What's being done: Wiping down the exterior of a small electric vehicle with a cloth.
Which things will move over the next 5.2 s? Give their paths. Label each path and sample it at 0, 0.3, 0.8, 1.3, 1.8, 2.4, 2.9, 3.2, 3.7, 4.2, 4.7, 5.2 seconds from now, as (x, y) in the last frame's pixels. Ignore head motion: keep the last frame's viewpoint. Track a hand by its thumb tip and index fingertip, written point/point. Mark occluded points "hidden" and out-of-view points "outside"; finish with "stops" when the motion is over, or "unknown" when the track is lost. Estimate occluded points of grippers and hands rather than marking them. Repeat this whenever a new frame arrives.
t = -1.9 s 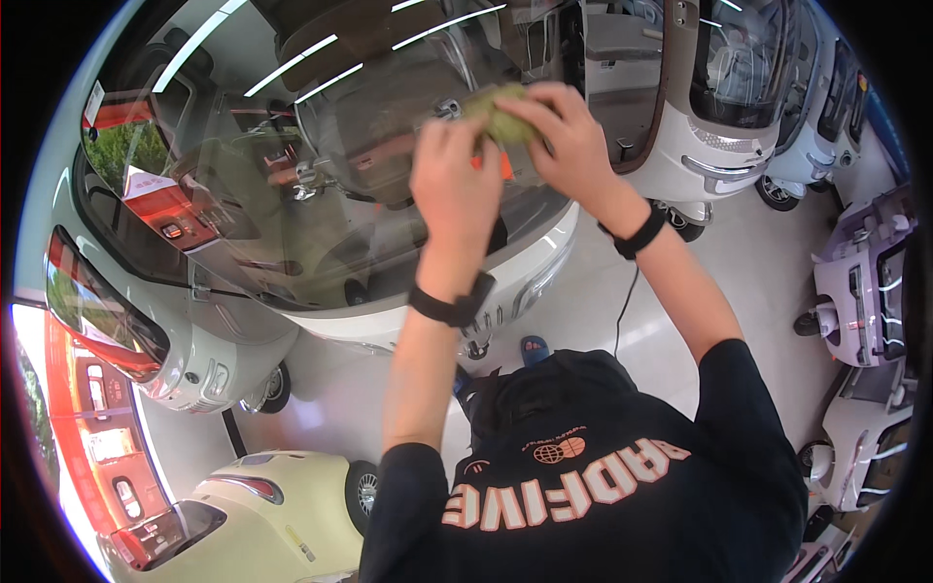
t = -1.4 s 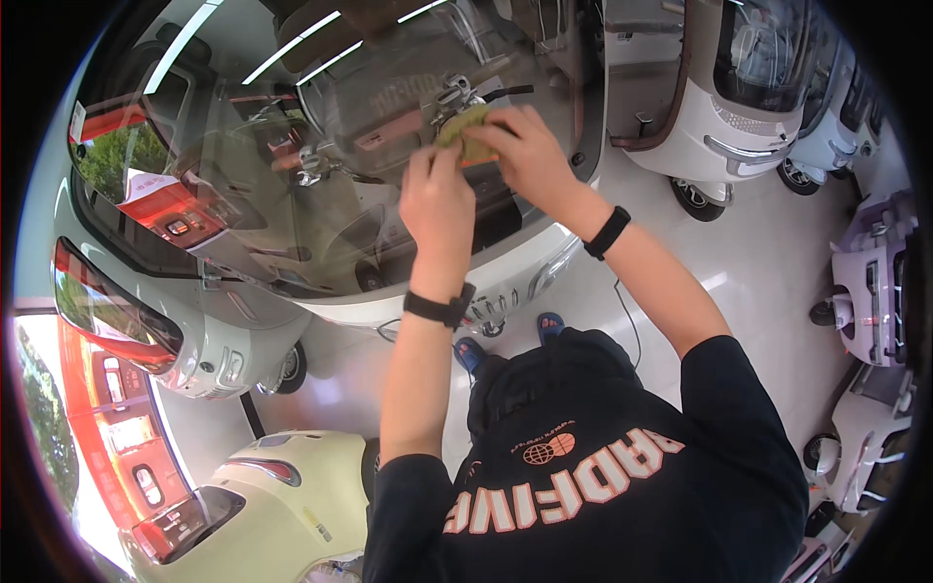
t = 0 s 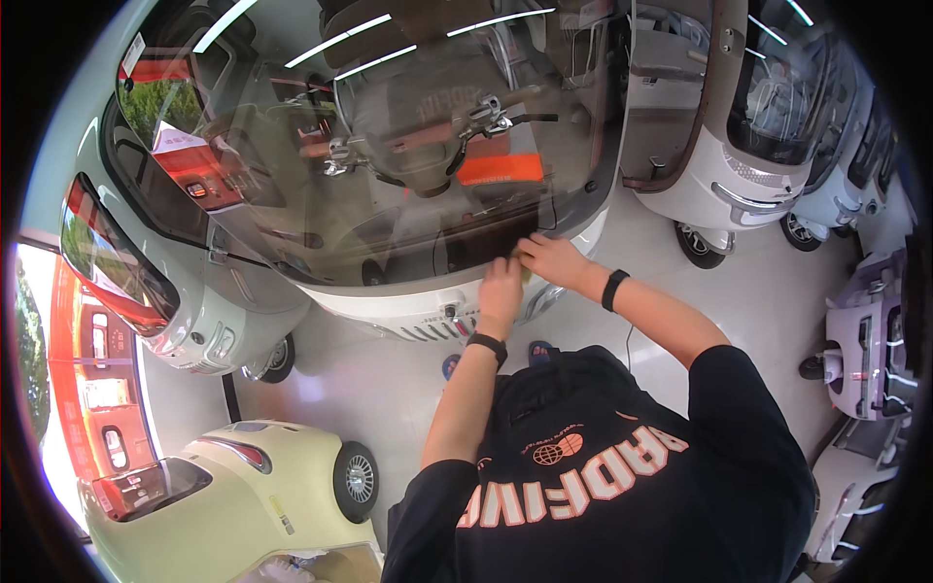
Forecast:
olive green cleaning cloth: (522, 265) (556, 257) (372, 145) (436, 252) (552, 291) (527, 106) (570, 298) (578, 85) (569, 263) (571, 294) (549, 299) (536, 265)
left hand: (512, 274)/(513, 267) (540, 269)/(541, 263) (353, 163)/(355, 152) (434, 271)/(430, 269) (542, 299)/(543, 294) (513, 129)/(517, 121) (557, 293)/(559, 288) (563, 106)/(566, 96) (564, 266)/(564, 265) (561, 304)/(553, 291) (538, 311)/(533, 298) (530, 331)/(530, 322)
right hand: (533, 264)/(521, 256) (572, 255)/(555, 247) (406, 157)/(381, 139) (447, 268)/(438, 254) (560, 296)/(556, 280) (542, 129)/(536, 107) (577, 298)/(567, 281) (600, 112)/(594, 81) (585, 270)/(570, 258) (574, 279)/(564, 281) (545, 302)/(537, 286) (553, 270)/(533, 253)

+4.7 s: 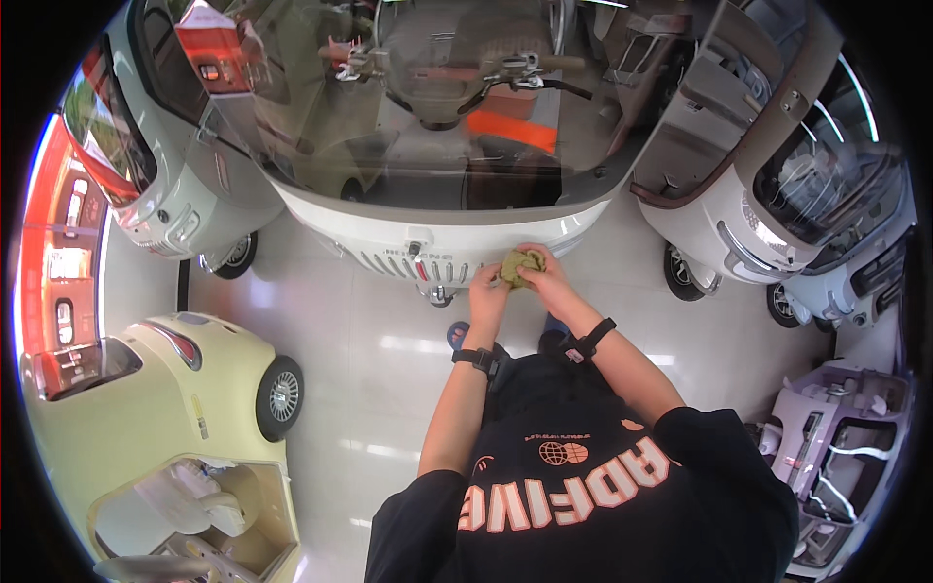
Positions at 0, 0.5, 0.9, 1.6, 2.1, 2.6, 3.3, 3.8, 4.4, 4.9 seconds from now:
olive green cleaning cloth: (518, 267) (516, 228) (518, 267) (433, 268) (575, 229) (448, 290) (587, 222) (512, 258) (501, 256) (398, 275)
left hand: (503, 275)/(502, 261) (488, 294)/(491, 285) (519, 287)/(511, 258) (478, 270)/(448, 257) (601, 268)/(591, 235) (486, 300)/(464, 284) (606, 256)/(602, 233) (539, 277)/(532, 257) (510, 273)/(510, 258) (402, 290)/(403, 274)
right hand: (513, 268)/(510, 250) (532, 239)/(517, 215) (531, 273)/(526, 250) (453, 282)/(450, 267) (554, 257)/(561, 246) (463, 298)/(459, 287) (578, 237)/(585, 224) (516, 266)/(518, 254) (504, 261)/(510, 253) (411, 281)/(412, 269)

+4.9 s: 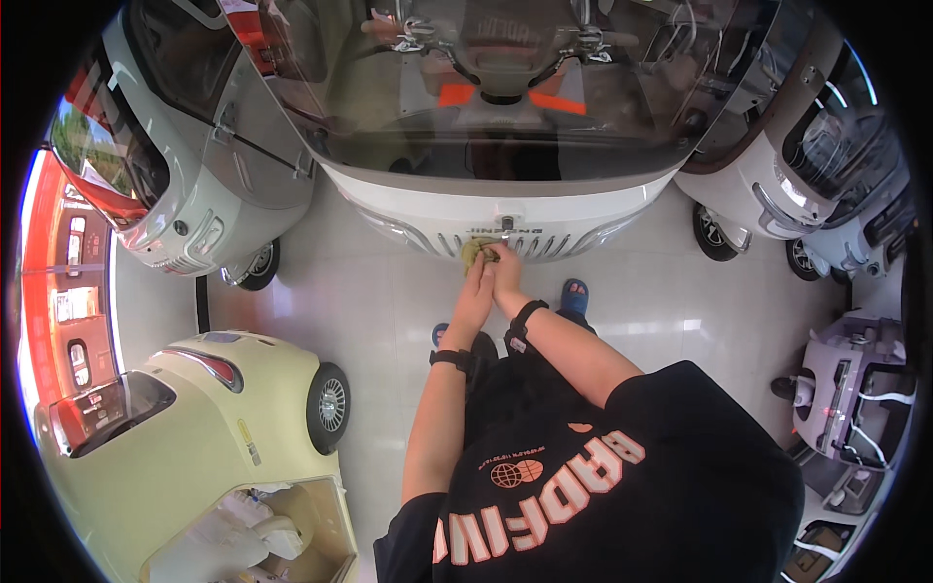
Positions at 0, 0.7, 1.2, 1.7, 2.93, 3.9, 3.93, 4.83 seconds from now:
olive green cleaning cloth: (475, 254) (590, 211) (508, 195) (381, 197) (451, 219) (323, 172) (321, 169) (405, 215)
left hand: (488, 268)/(482, 252) (589, 237)/(587, 222) (526, 209)/(521, 192) (393, 211)/(394, 195) (502, 216)/(467, 198) (344, 162)/(329, 155) (337, 158)/(324, 151) (451, 221)/(424, 196)
right hand: (487, 259)/(486, 247) (597, 219)/(600, 210) (513, 203)/(517, 193) (379, 212)/(377, 194) (488, 227)/(490, 214) (361, 193)/(359, 186) (356, 193)/(354, 185) (459, 239)/(457, 235)

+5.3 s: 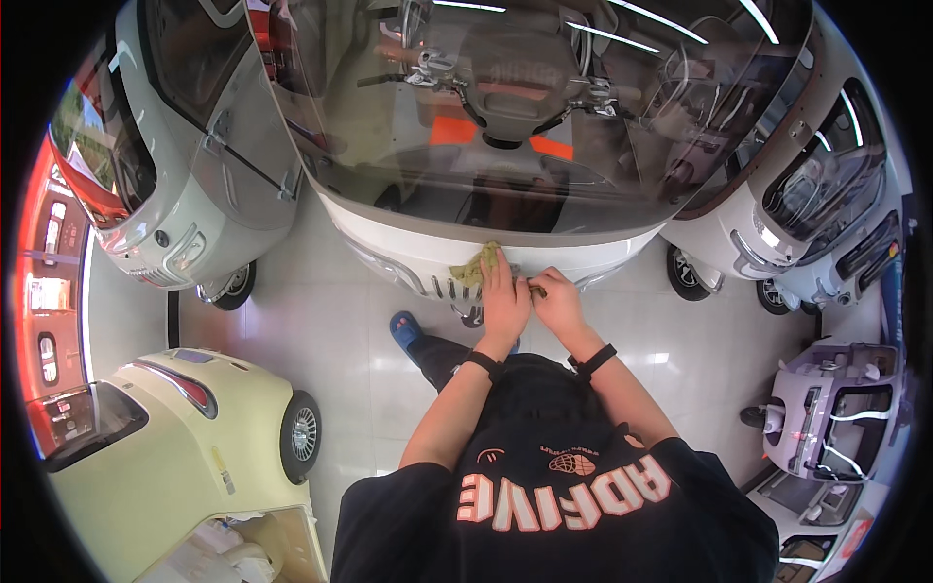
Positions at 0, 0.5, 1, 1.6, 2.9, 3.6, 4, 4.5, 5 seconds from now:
olive green cleaning cloth: (478, 265) (481, 272) (475, 292) (457, 267) outside (309, 88) (331, 194) (383, 259) (347, 221)
left hand: (519, 279)/(497, 251) (503, 288)/(490, 261) (484, 310)/(478, 293) (468, 267)/(446, 242) outside (295, 104)/(296, 85) (325, 201)/(326, 190) (379, 259)/(380, 256) (344, 223)/(347, 211)
right hand: (534, 288)/(529, 284) (513, 280)/(507, 276) (491, 283)/(486, 276) (469, 288)/(465, 253) outside (319, 115)/(302, 92) (341, 215)/(329, 197) (386, 270)/(380, 264) (354, 230)/(350, 215)

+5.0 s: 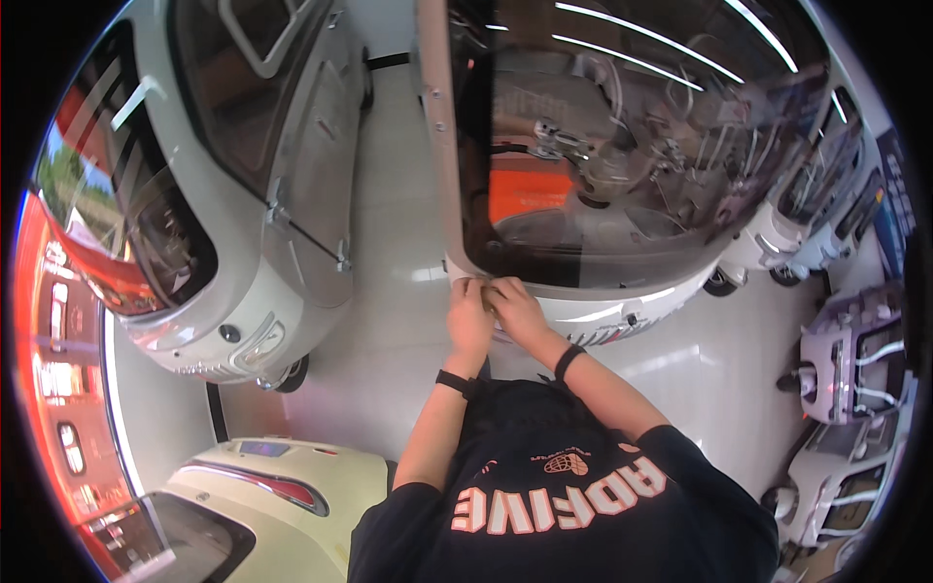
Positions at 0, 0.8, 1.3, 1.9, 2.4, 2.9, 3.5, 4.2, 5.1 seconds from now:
olive green cleaning cloth: (487, 296) (592, 314) (652, 308) (658, 305) (722, 285) (831, 292) (780, 290) (688, 289) (665, 310)
left hand: (483, 298)/(486, 286) (588, 322)/(590, 304) (651, 321)/(650, 296) (655, 309)/(658, 295) (714, 292)/(718, 274) (781, 298)/(786, 279) (715, 267)/(723, 258) (689, 290)/(694, 282) (658, 319)/(669, 313)
right hand: (496, 304)/(490, 290) (592, 323)/(590, 312) (649, 314)/(651, 303) (656, 313)/(659, 300) (726, 288)/(723, 278) (839, 293)/(835, 280) (715, 264)/(717, 260) (689, 285)/(691, 287) (664, 312)/(664, 315)

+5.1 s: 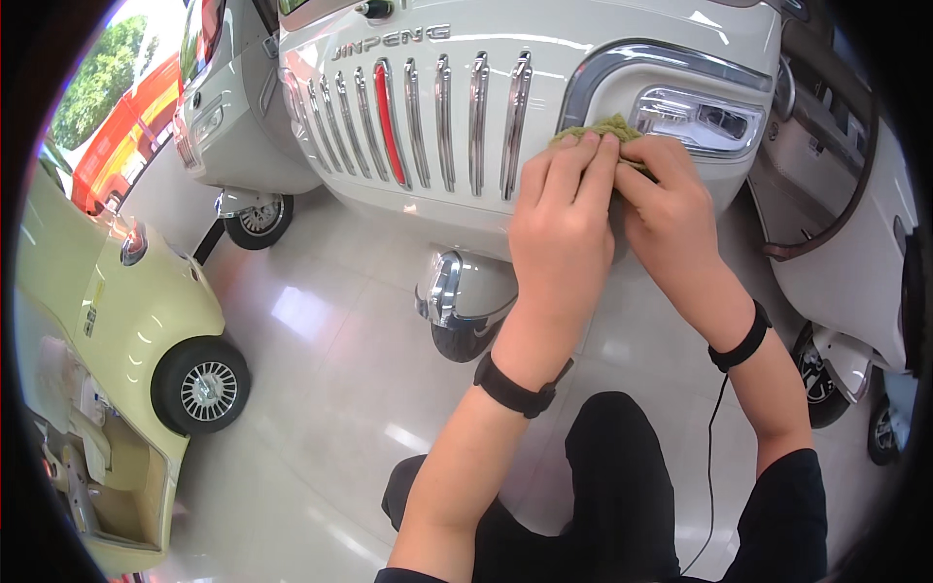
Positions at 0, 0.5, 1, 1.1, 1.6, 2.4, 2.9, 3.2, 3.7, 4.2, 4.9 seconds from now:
olive green cleaning cloth: (605, 141) (594, 176) (549, 222) (539, 226) (563, 264) (589, 241) (601, 260) (601, 231) (596, 234) (737, 168) (673, 170)
left hand: (591, 182)/(611, 137) (581, 226)/(589, 180) (543, 266)/(551, 222) (530, 268)/(540, 229) (542, 290)/(557, 268) (579, 278)/(597, 255) (596, 297)/(620, 275) (601, 301)/(643, 265) (592, 295)/(634, 252) (723, 261)/(761, 215) (634, 217)/(677, 190)
right hand: (626, 184)/(608, 166) (625, 218)/(599, 201) (580, 259)/(555, 242) (567, 263)/(545, 247) (571, 296)/(553, 280) (601, 274)/(594, 261) (604, 298)/(602, 285) (600, 269)/(606, 256) (602, 277)/(598, 263) (743, 205)/(753, 174) (656, 212)/(665, 176)

